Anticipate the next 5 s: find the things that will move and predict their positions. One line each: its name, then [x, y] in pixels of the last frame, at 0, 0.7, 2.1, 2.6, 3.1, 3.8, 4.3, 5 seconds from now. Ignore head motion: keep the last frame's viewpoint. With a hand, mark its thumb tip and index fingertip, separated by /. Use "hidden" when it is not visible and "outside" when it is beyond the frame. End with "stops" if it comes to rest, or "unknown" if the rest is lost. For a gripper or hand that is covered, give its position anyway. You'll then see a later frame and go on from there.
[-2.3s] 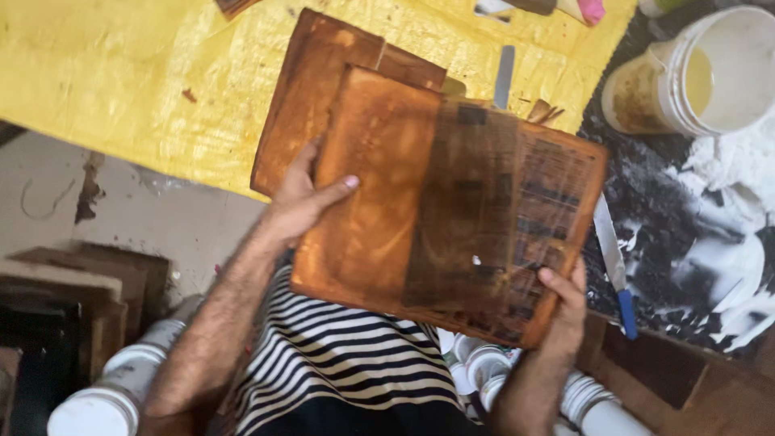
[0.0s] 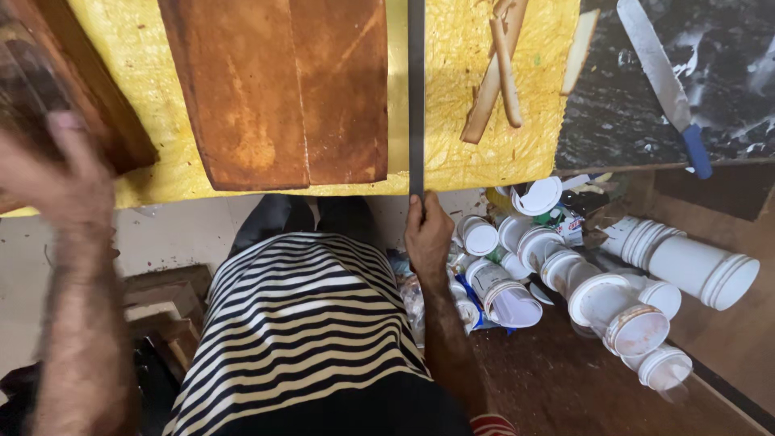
large sponge cake slab with newspaper lining: [54, 85] [66, 103] stops
long red-handled knife: [417, 97] [420, 107] [542, 86] [557, 84] [547, 84] [539, 84] [536, 83] [557, 98]
left hand: [118, 118]/[43, 73] [339, 195]/[317, 104] [344, 189]/[319, 109] [361, 168]/[329, 79] [368, 150]/[342, 64] [368, 149]/[342, 65] [366, 148]/[341, 65] [358, 151]/[339, 62]
right hand: [415, 196]/[421, 208] [414, 187]/[414, 200] [596, 76]/[583, 36] [447, 91]/[468, 87] [438, 104]/[432, 89] [445, 105]/[410, 101] [441, 104]/[408, 99] [448, 117]/[436, 91]

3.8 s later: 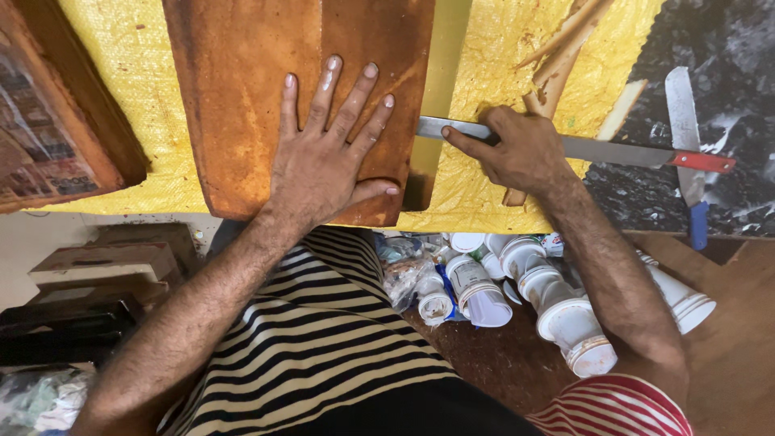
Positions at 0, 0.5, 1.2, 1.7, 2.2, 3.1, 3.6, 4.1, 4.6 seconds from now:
long red-handled knife: [578, 147] [574, 146] [588, 170] [327, 250] outside outside outside outside outside
left hand: [398, 194]/[388, 99] [397, 194]/[387, 100] [390, 198]/[388, 99] [58, 194]/[1, 145] outside outside outside outside outside
right hand: [480, 149]/[446, 139] [476, 148]/[445, 138] [483, 165]/[476, 136] [342, 263]/[282, 234] outside outside outside outside outside

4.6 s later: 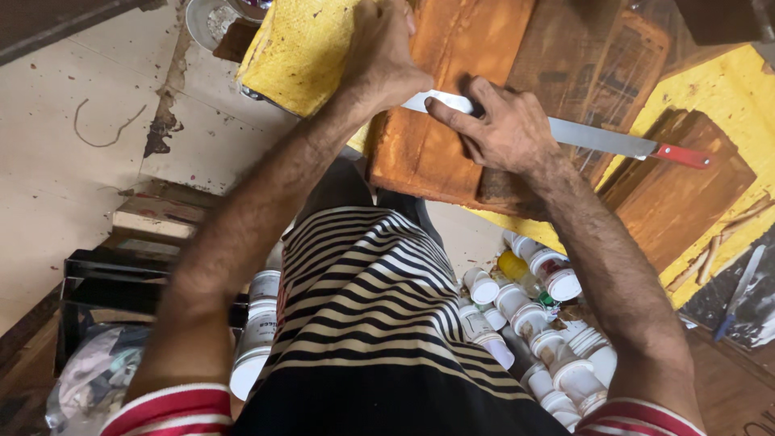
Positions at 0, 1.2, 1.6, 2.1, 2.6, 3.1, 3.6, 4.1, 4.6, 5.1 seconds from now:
long red-handled knife: [559, 130] [708, 322] [667, 239] [463, 173] [438, 131] [439, 130] [437, 132] [438, 135] [434, 127] [432, 126]
left hand: [416, 78]/[404, 21] [559, 351]/[565, 325] [594, 344]/[580, 317] [448, 88]/[458, 34] [437, 77]/[449, 43] [435, 78]/[447, 45] [435, 78]/[443, 47] [441, 76]/[448, 56] [434, 70]/[442, 39] [438, 66]/[447, 50]
right hand: [468, 126]/[428, 103] outside [553, 327]/[537, 290] [418, 307]/[424, 296] [396, 224]/[409, 224] [397, 219]/[412, 220] [396, 217]/[409, 221] stops

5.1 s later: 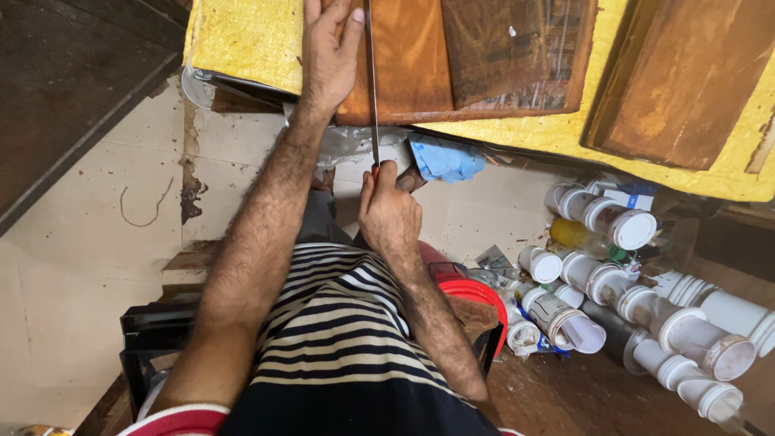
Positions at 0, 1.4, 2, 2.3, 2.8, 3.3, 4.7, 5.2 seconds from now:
long red-handled knife: [372, 70] [377, 79] [381, 75] [381, 76] [387, 73] [383, 48] [387, 24] [397, 153]
thick strip of sponge cake: hidden hidden hidden hidden hidden hidden [363, 27] [308, 74]
left hand: [358, 13]/outside [362, 11]/[366, 14] outside [368, 15]/outside [374, 15]/outside [372, 20]/outside [374, 18]/outside [303, 79]/[323, 30]
right hand: [367, 175]/[382, 172] [369, 183]/[382, 185] [369, 179]/[383, 181] [372, 180]/[386, 182] [374, 173]/[388, 174] [373, 165]/[388, 167] [363, 174]/[383, 159] [383, 225]/[390, 177]

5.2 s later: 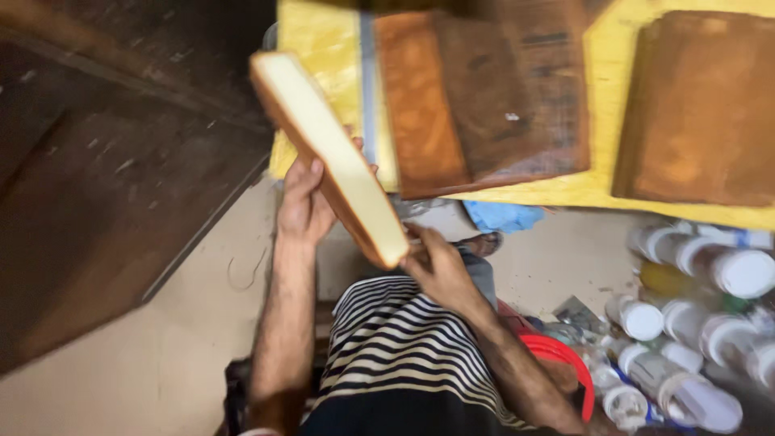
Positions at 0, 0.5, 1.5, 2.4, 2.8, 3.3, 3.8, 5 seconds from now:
thick strip of sponge cake: [329, 160] outside outside outside outside outside outside outside
left hand: [318, 165]/[333, 133] outside [703, 138]/[673, 87] [769, 212]/outside [773, 213]/outside [760, 211]/outside [753, 177]/outside outside
right hand: [399, 263]/[404, 224] outside outside outside outside outside outside outside

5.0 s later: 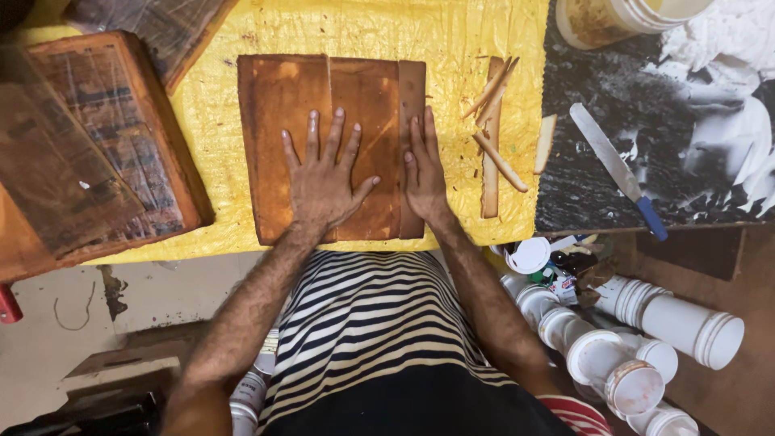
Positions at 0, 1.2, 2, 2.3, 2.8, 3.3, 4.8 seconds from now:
thick strip of sponge cake: [412, 148] [419, 154] [425, 162] [427, 172] [427, 172] [425, 177] [489, 167]
blue-handled palette knife: [619, 170] [619, 170] [619, 170] [619, 170] [619, 170] [662, 177] [594, 236]
left hand: [377, 181]/[353, 129] [440, 144]/[434, 87] [438, 138]/[435, 83] [446, 146]/[434, 87] [435, 156]/[422, 99] [439, 116]/[423, 62] [476, 264]/[473, 204]
right hand: [410, 151]/[415, 118] [419, 177]/[433, 147] [424, 208]/[437, 186] [440, 202]/[450, 187] [636, 233]/[663, 224] [664, 239]/[672, 220] [600, 266]/[595, 240]

